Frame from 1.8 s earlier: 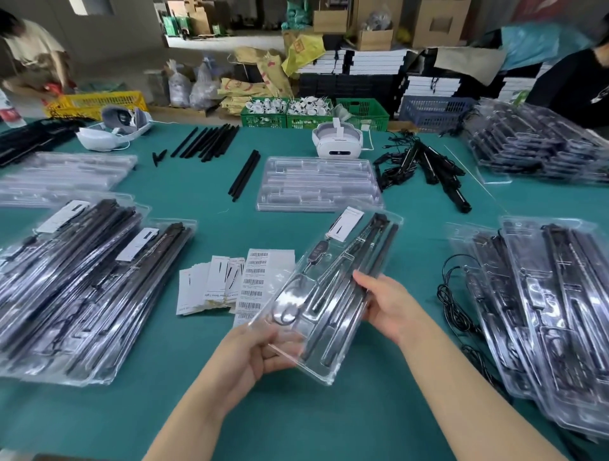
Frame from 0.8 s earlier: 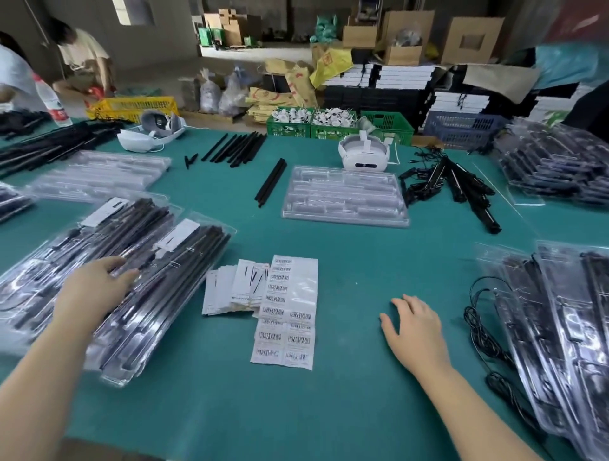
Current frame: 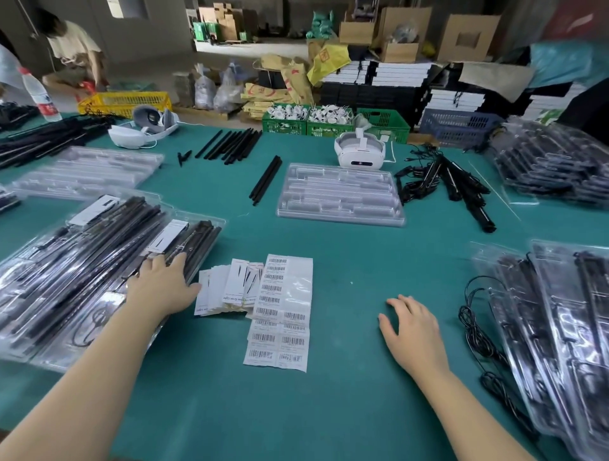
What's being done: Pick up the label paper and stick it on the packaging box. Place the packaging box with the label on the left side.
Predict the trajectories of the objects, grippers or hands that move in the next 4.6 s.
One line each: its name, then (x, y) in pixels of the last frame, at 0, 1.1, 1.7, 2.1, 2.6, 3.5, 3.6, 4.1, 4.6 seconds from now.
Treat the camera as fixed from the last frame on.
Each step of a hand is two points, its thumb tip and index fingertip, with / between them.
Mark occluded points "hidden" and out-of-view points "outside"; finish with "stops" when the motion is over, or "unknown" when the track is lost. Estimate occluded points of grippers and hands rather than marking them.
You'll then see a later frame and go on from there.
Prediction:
clear blister pack of black rods: (579, 344) (579, 344) (579, 344) (599, 362) outside outside outside (595, 315) outside
left hand: (202, 282)/(181, 252) (361, 318)/(357, 299) (361, 315)/(358, 296) (361, 316)/(358, 297) (361, 316)/(357, 298) (360, 317)/(358, 299) (360, 317)/(358, 299) (361, 317)/(357, 298) (360, 319)/(357, 303)
right hand: (383, 315)/(391, 302) (388, 315)/(390, 303) (516, 288)/(580, 263) (526, 311)/(558, 291) (551, 315)/(523, 276) (579, 289)/(569, 276) (570, 279)/(561, 268) (542, 245)/(525, 224) (581, 222)/(578, 198)

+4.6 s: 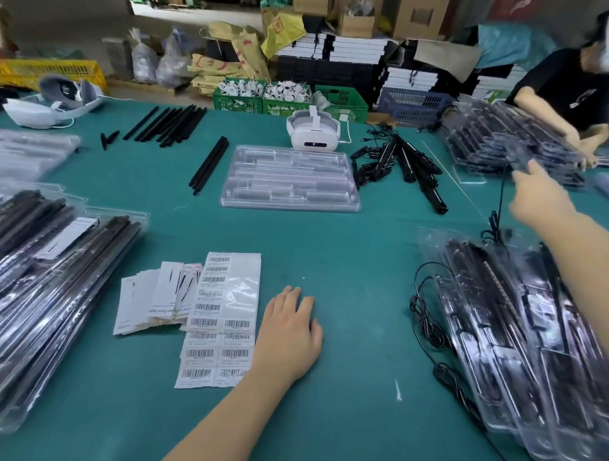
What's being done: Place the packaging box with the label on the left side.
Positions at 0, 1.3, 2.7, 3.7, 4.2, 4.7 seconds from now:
clear blister pack of black rods: (561, 285) (454, 328) (560, 299) (530, 178) (463, 255) (430, 245)
clear blister pack of black rods: hidden (443, 333) (436, 224) (475, 128) (444, 269) (416, 253)
left hand: (312, 318)/(309, 300) (419, 330)/(387, 291) (413, 276)/(436, 280) (429, 174)/(454, 176) (412, 243)/(421, 259) (395, 255)/(404, 269)
right hand: (525, 202)/(522, 178) (448, 282)/(438, 263) (591, 257)/(584, 262) (558, 168)/(561, 164) (490, 236)/(479, 237) (467, 250)/(494, 238)

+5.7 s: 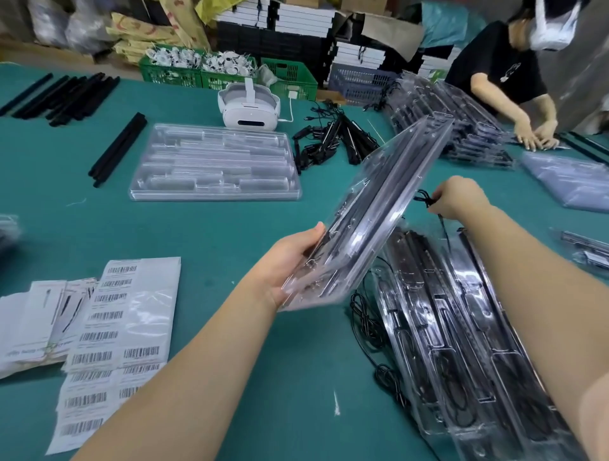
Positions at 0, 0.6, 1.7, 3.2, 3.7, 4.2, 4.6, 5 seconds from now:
clear blister pack of black rods: (369, 211) (341, 214) (343, 209) (359, 186) (281, 244) (297, 333) (307, 314) (392, 284)
clear blister pack of black rods: (360, 219) (332, 218) (334, 212) (341, 193) hidden hidden outside outside
left hand: (331, 229)/(344, 246) (308, 235)/(325, 248) (308, 223)/(324, 240) (312, 203)/(331, 219) (243, 256)/(267, 271) (248, 323)/(261, 327) (267, 308)/(271, 289) (238, 324)/(250, 302)
right hand: (439, 207)/(437, 207) (446, 216)/(452, 223) (434, 151)/(429, 152) (445, 121)/(430, 129) (337, 225)/(326, 227) (357, 242)/(352, 256) (321, 252)/(345, 249) (412, 238)/(401, 244)

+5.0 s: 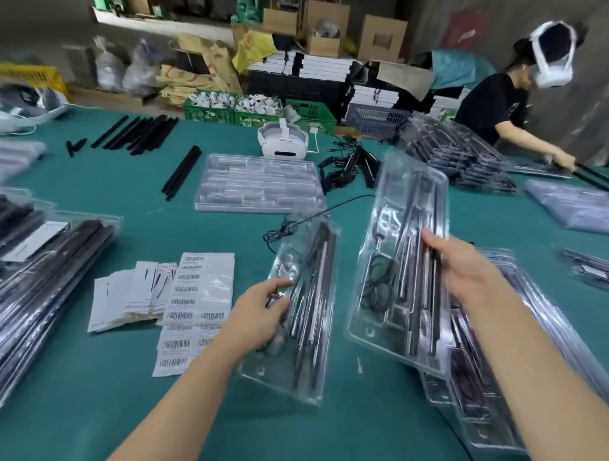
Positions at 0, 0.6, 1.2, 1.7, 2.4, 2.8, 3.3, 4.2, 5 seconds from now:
clear blister pack of black rods: (402, 261) (471, 180) (396, 197) (301, 284) (275, 350) (276, 355) stops
clear blister pack of black rods: (297, 309) (304, 327) (351, 304) stops
black USB cable: hidden (374, 151) (310, 203) (185, 226) (190, 249) (208, 245) (198, 253) (199, 272) (226, 242)
left hand: (286, 295)/(294, 280) (290, 311)/(298, 299) (299, 251)/(288, 236) (204, 203)/(217, 203) (188, 247)/(197, 243) (215, 240)/(205, 227) (180, 227)/(188, 230) (185, 249)/(201, 254) (205, 252)/(225, 232)
right hand: (417, 233)/(410, 240) (486, 157)/(470, 163) (417, 160)/(401, 166) (321, 247)/(318, 247) (278, 294)/(290, 268) (214, 244)/(209, 232) (204, 265)/(204, 257) (191, 265)/(189, 271) (224, 223)/(220, 228)

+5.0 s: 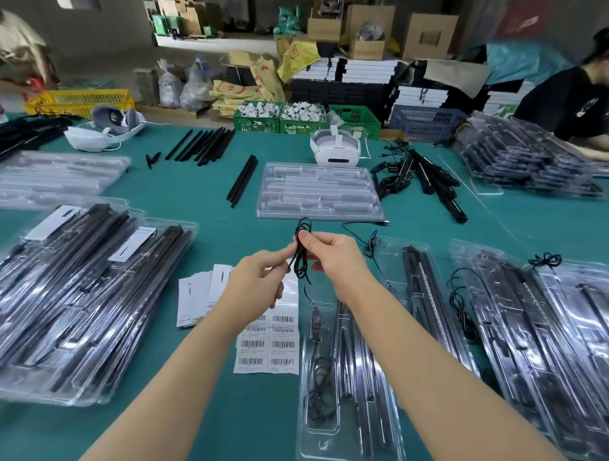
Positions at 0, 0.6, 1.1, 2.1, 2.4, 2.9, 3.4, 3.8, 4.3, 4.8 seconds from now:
black USB cable: (302, 250) (315, 248) (298, 250) (296, 246) (289, 247) (290, 281) (296, 282) (297, 273) (304, 270) (306, 274)
left hand: (283, 259)/(303, 241) (278, 271)/(275, 243) (292, 251)/(297, 245) (291, 255)/(291, 267) (287, 247)/(291, 254) (269, 278)/(276, 279) (293, 294)/(291, 261) (295, 275)/(280, 276) (304, 275)/(295, 285) (300, 281)/(297, 288)
right hand: (299, 232)/(294, 235) (311, 233)/(310, 234) (297, 240)/(290, 244) (299, 246)/(292, 240) (289, 288)/(285, 289) (295, 271)/(289, 276) (294, 284)/(290, 291) (311, 274)/(304, 269) (313, 278)/(306, 278) (318, 278)/(309, 274)

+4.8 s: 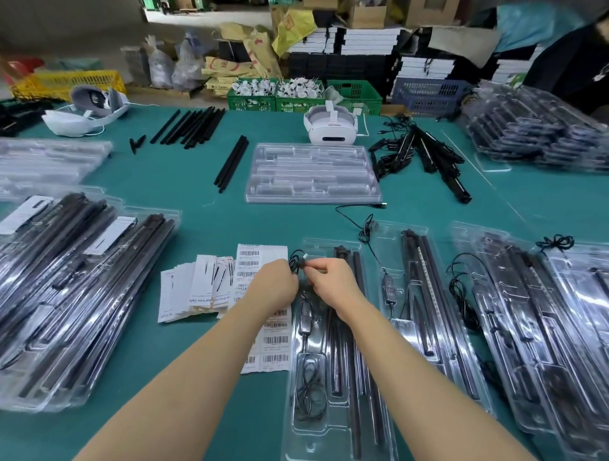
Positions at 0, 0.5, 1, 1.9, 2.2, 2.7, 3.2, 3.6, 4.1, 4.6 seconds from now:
black USB cable: (296, 263) (295, 260) (302, 256) (299, 264) (303, 267) (300, 260) (300, 263) (301, 261) (309, 265) (313, 264)
left hand: (290, 271)/(286, 278) (292, 271)/(290, 278) (297, 270)/(301, 271) (298, 267)/(297, 256) (297, 270)/(304, 260) (294, 268)/(296, 256) (301, 270)/(304, 251) (303, 270)/(299, 258) (302, 272)/(296, 272) (301, 269)/(299, 268)
right hand: (308, 268)/(299, 263) (288, 300)/(326, 260) (297, 294)/(322, 261) stops

